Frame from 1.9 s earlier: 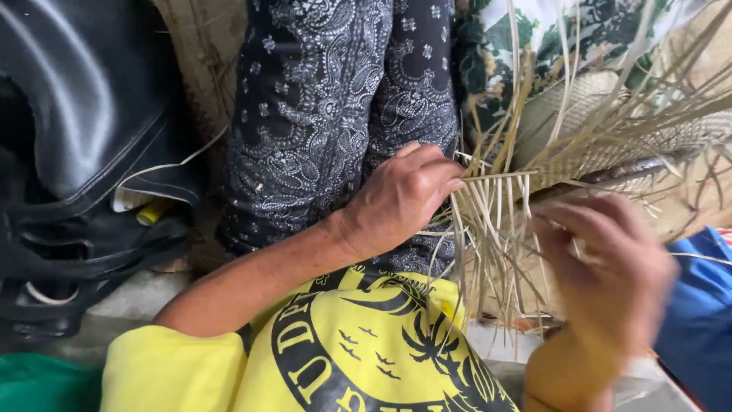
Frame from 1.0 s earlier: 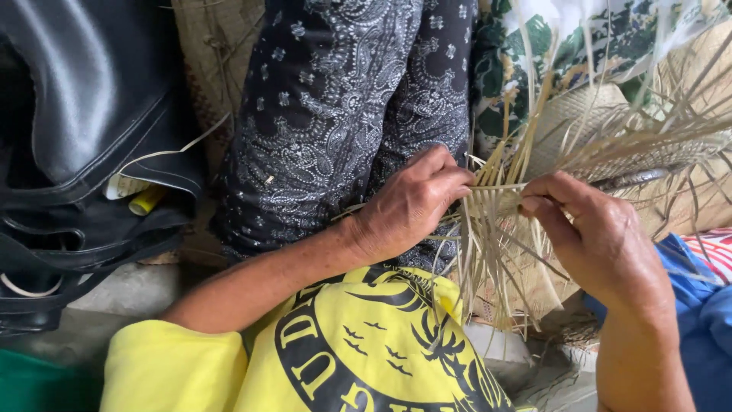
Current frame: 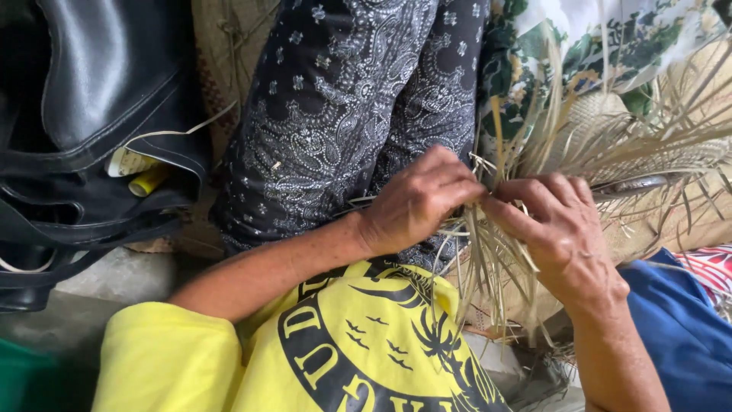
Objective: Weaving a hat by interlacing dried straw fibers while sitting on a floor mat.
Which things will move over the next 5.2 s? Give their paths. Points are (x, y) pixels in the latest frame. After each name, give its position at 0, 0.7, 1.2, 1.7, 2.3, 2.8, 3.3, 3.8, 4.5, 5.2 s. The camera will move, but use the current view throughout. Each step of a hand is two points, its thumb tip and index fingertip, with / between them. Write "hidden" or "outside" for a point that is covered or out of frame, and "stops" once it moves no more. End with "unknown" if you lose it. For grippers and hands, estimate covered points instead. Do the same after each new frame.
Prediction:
partly woven straw hat on a wooden form: (606, 167) (619, 166) (628, 169) (634, 166) (635, 177) (636, 175) (647, 178) (646, 176) (655, 177) (641, 179)
left hand: (467, 190)/(480, 187) (486, 198)/(493, 195) (478, 196)/(470, 200) (494, 202)/(491, 192) (499, 191)/(499, 190) (505, 200)/(493, 189) (513, 207)/(502, 195) (509, 199)/(508, 191) (522, 200)/(515, 188) (507, 192)/(498, 194)
right hand: (494, 218)/(481, 202) (497, 223)/(488, 212) (493, 211)/(491, 180) (506, 195)/(500, 183) (524, 201)/(504, 198) (517, 187)/(504, 173) (533, 163)/(524, 162) (527, 177)/(523, 175) (531, 174)/(531, 176) (503, 221)/(503, 220)

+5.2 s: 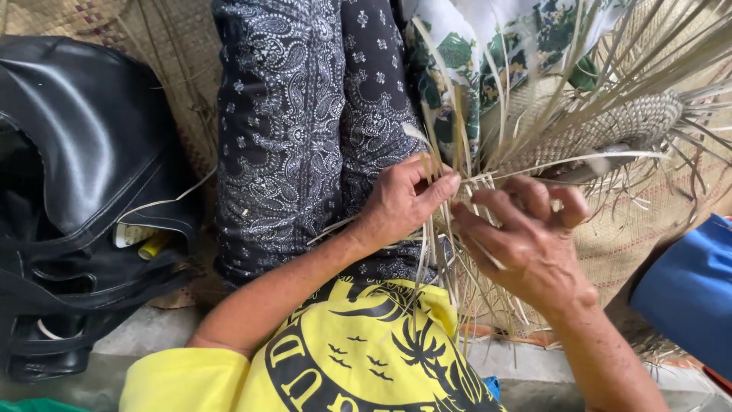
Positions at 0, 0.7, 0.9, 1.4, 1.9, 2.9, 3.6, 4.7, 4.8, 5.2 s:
partly woven straw hat on a wooden form: (572, 140) (569, 137) (567, 137) (584, 137) (581, 136) (602, 134) stops
left hand: (454, 184)/(448, 187) (455, 181)/(450, 187) (456, 178)/(448, 187) (449, 186)/(432, 197) (454, 177)/(450, 181) (471, 187)/(458, 179) (469, 182)/(472, 175) (484, 173)/(481, 168) (490, 193)/(480, 182) (492, 183)/(483, 175)
right hand: (460, 211)/(458, 210) (478, 201)/(490, 196) (502, 189)/(505, 189) (459, 144)/(454, 156) (496, 187)/(494, 176) (497, 180)/(489, 165) (503, 192)/(480, 166) (511, 185)/(494, 182) (511, 171)/(501, 169) (497, 187)/(501, 169)

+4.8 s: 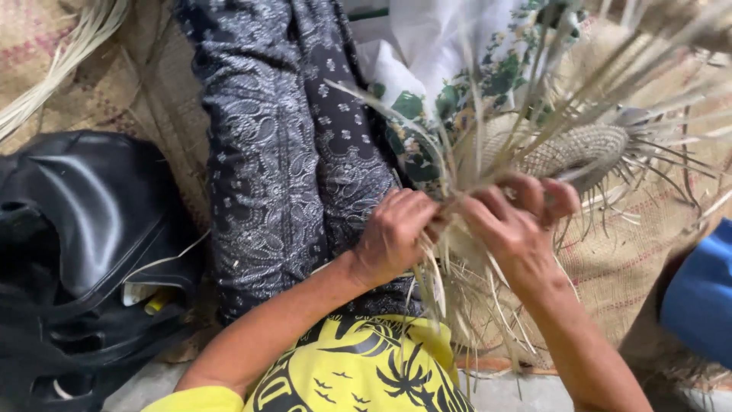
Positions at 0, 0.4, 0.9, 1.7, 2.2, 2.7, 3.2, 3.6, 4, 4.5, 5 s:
partly woven straw hat on a wooden form: (535, 164) (537, 161) (551, 162) (545, 159) (545, 159) (541, 158) (542, 161) (539, 169) stops
left hand: (450, 225)/(440, 216) (448, 217)/(441, 210) (453, 221)/(447, 211) (450, 203)/(448, 207) (460, 209)/(452, 208) (451, 200)/(448, 195) (455, 209)/(454, 198) (455, 200)/(445, 205) (459, 203)/(445, 195) (453, 207)/(451, 197) (454, 208)/(452, 197)
right hand: (466, 204)/(453, 203) (460, 218)/(460, 202) (467, 198)/(463, 194) (461, 226)/(459, 230) (490, 210)/(491, 207) (491, 147)/(531, 149) (469, 204)/(470, 198) (467, 238)/(467, 243) (434, 258)/(428, 263) (483, 250)/(481, 243) (456, 204)/(466, 195)

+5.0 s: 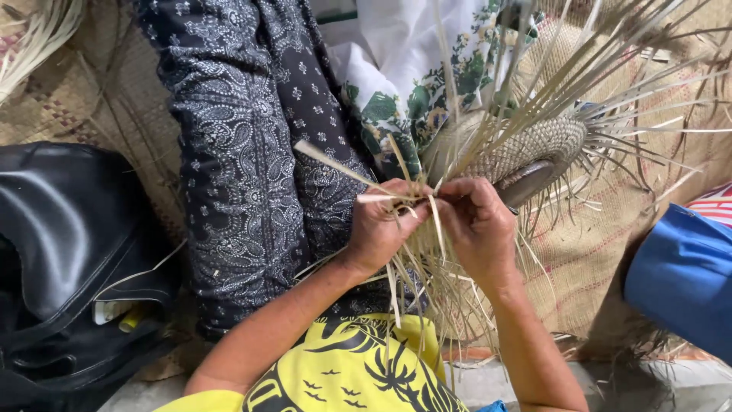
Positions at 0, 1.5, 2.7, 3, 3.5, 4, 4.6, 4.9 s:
partly woven straw hat on a wooden form: (510, 164) (466, 181) (456, 184) (464, 184) (464, 182) (463, 184) (468, 180) (471, 181)
left hand: (433, 205)/(431, 194) (359, 222)/(366, 220) (367, 232)/(381, 239) (373, 232)/(383, 228) (383, 227)/(377, 223) (376, 225)/(381, 222) (383, 221)/(378, 226) (386, 219)/(384, 220)
right hand: (435, 201)/(444, 192) (420, 221)/(406, 200) (389, 239)/(379, 233) (395, 233)/(384, 219) (382, 210)/(385, 211) (391, 241)/(381, 235) (390, 220)/(385, 215) (403, 231)/(393, 225)

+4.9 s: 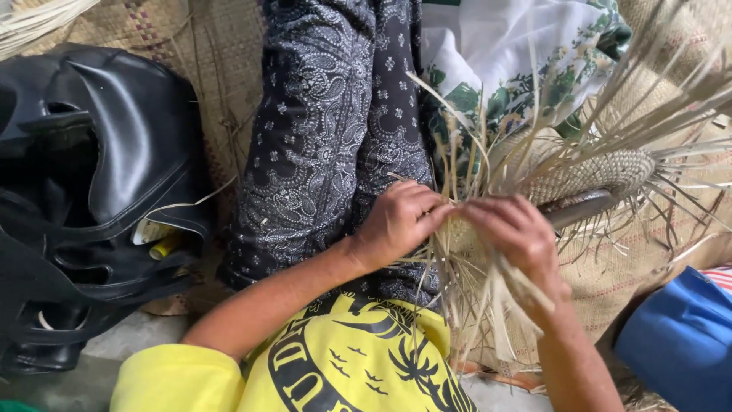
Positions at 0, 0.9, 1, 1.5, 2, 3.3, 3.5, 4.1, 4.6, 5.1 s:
partly woven straw hat on a wooden form: (551, 189) (555, 186) (555, 184) (554, 184) (557, 180) (562, 181) (571, 182) (565, 178) (572, 179) (576, 180)
left hand: (449, 207)/(444, 209) (454, 210)/(447, 210) (456, 205)/(451, 208) (460, 210)/(463, 204) (464, 201)/(458, 203) (467, 208)/(469, 203) (475, 205)/(475, 207) (486, 208)/(476, 212) (485, 210)/(486, 207) (482, 203)/(489, 201)
right hand: (468, 222)/(457, 215) (474, 196)/(467, 186) (473, 207)/(476, 186) (475, 209)/(472, 203) (473, 234)/(466, 229) (481, 203)/(485, 199) (484, 211)/(479, 202) (497, 202)/(483, 196) (501, 200)/(498, 200) (501, 212)/(494, 210)

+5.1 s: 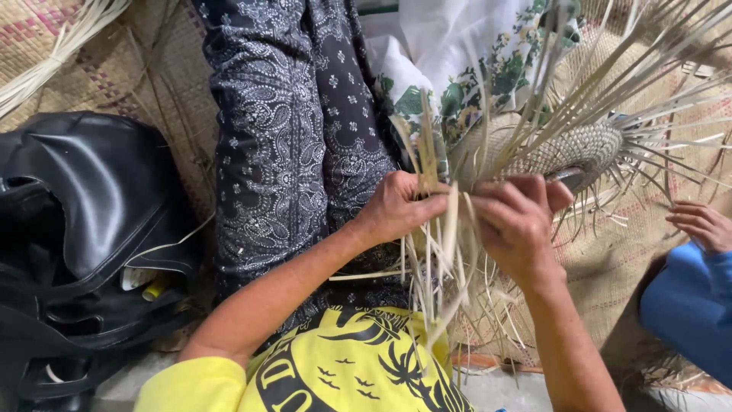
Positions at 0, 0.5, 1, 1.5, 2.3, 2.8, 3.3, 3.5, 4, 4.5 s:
partly woven straw hat on a wooden form: (535, 165) (532, 165) (547, 169) (549, 161) (553, 168) (544, 173) (531, 182) (527, 182) (530, 177) (532, 183)
left hand: (446, 202)/(453, 200) (459, 195)/(454, 203) (475, 200)/(447, 212) (469, 198)/(456, 204) (483, 198)/(456, 174) (428, 160)/(426, 170) (384, 150)/(386, 157) (252, 86)/(251, 82) (419, 210)/(425, 240) (428, 221)/(427, 248)
right hand: (473, 206)/(464, 206) (468, 189)/(469, 186) (492, 188)/(485, 185) (477, 195)/(479, 189) (482, 228)/(478, 229) (438, 285)/(427, 291) (435, 299)/(431, 306) (433, 296)/(426, 309) (471, 294)/(468, 278) (550, 208)/(528, 225)

